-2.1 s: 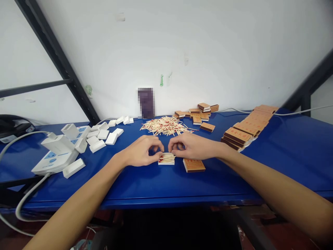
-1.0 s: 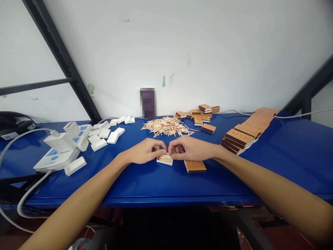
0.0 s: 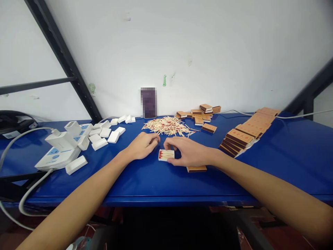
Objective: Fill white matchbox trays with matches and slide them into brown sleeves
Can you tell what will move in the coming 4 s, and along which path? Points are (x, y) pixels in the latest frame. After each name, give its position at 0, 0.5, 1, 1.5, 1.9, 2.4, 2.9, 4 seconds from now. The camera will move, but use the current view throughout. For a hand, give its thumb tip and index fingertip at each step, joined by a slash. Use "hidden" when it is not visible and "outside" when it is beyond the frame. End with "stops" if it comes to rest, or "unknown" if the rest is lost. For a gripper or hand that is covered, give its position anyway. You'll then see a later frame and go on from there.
left hand: (157, 140)/(160, 145) (154, 139)/(157, 135) (156, 142)/(161, 139) stops
right hand: (169, 161)/(169, 155) (173, 144)/(173, 143) (185, 130)/(182, 130) (179, 134)/(176, 133) (177, 135)/(172, 134) (171, 135)/(167, 132) (167, 137)/(168, 136) (176, 141)/(173, 143)

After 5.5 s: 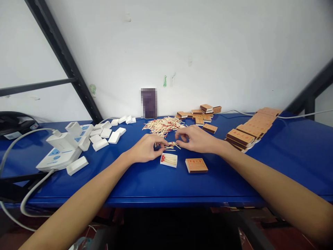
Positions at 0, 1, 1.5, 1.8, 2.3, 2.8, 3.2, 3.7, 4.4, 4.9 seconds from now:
right hand: (177, 142)/(177, 142) (176, 149)/(177, 151) (171, 146)/(172, 149) (178, 146)/(178, 146) (174, 143)/(175, 143) (171, 147)/(172, 148) (172, 144)/(170, 145) (170, 144)/(169, 146) (169, 144)/(170, 146) (175, 143)/(175, 144)

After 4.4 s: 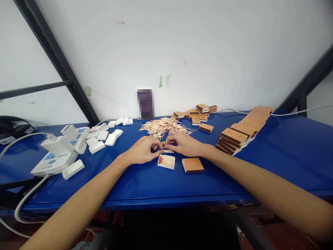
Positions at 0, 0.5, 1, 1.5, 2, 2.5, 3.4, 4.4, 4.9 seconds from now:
right hand: (166, 144)/(168, 147) (173, 143)/(172, 144) (173, 141)/(172, 144) (170, 143)/(168, 146) (170, 142)/(171, 144) (171, 142)/(172, 144) (169, 145)/(171, 149) (167, 148)/(168, 147) (170, 150)/(172, 149)

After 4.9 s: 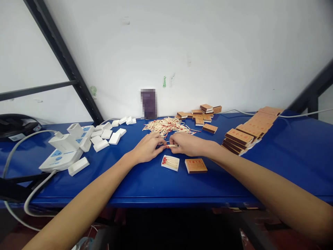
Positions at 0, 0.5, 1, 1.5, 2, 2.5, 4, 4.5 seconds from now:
small bunch of red-tipped matches: (172, 146) (168, 146) (170, 146) (169, 145) (166, 158) (167, 154) (169, 156) (169, 156)
left hand: (166, 146)/(167, 147) (159, 136)/(161, 141) (158, 150)/(158, 150) (156, 149)/(154, 150) (157, 148)/(158, 149) (166, 169)/(178, 142) (163, 159)/(159, 158) (166, 155)/(163, 156)
right hand: (172, 150)/(175, 149) (172, 151)/(175, 148) (174, 151)/(176, 148) (174, 151)/(177, 149) (175, 163)/(177, 161) (174, 161)/(174, 162) (171, 156)/(171, 157) (170, 158)/(171, 158)

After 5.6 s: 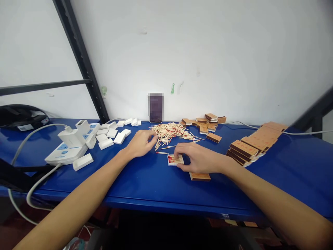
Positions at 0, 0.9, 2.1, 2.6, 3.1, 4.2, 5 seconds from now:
small bunch of red-tipped matches: hidden (164, 150) (164, 151) (171, 149) (170, 147) (170, 151) (169, 150)
left hand: (158, 136)/(155, 143) (153, 150)/(159, 147) (156, 145)/(157, 145) (158, 148)/(161, 149) (159, 153)/(165, 153) (167, 152)/(168, 149) (168, 151)/(164, 152)
right hand: (178, 166)/(177, 162) (170, 149)/(169, 149) (165, 153)/(162, 151) (176, 150)/(173, 152) (175, 149)/(172, 150) (173, 152)/(170, 153) (173, 152)/(169, 152)

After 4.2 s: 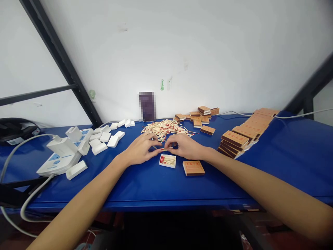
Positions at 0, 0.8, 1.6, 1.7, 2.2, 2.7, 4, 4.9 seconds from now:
small bunch of red-tipped matches: (165, 149) (164, 149) (168, 157) (167, 157) hidden hidden hidden hidden
left hand: (161, 151)/(163, 148) (163, 149)/(159, 151) (163, 150)/(161, 151) (163, 150)/(160, 151) (162, 148)/(160, 151) (169, 169)/(166, 155) (163, 151)/(167, 153) (166, 164)/(163, 154)
right hand: (168, 150)/(165, 151) (168, 149)/(164, 151) (174, 158)/(169, 158) (173, 159)/(168, 158) (178, 140)/(173, 140) (174, 157)/(174, 158) (170, 155)/(171, 158) (171, 149)/(167, 153)

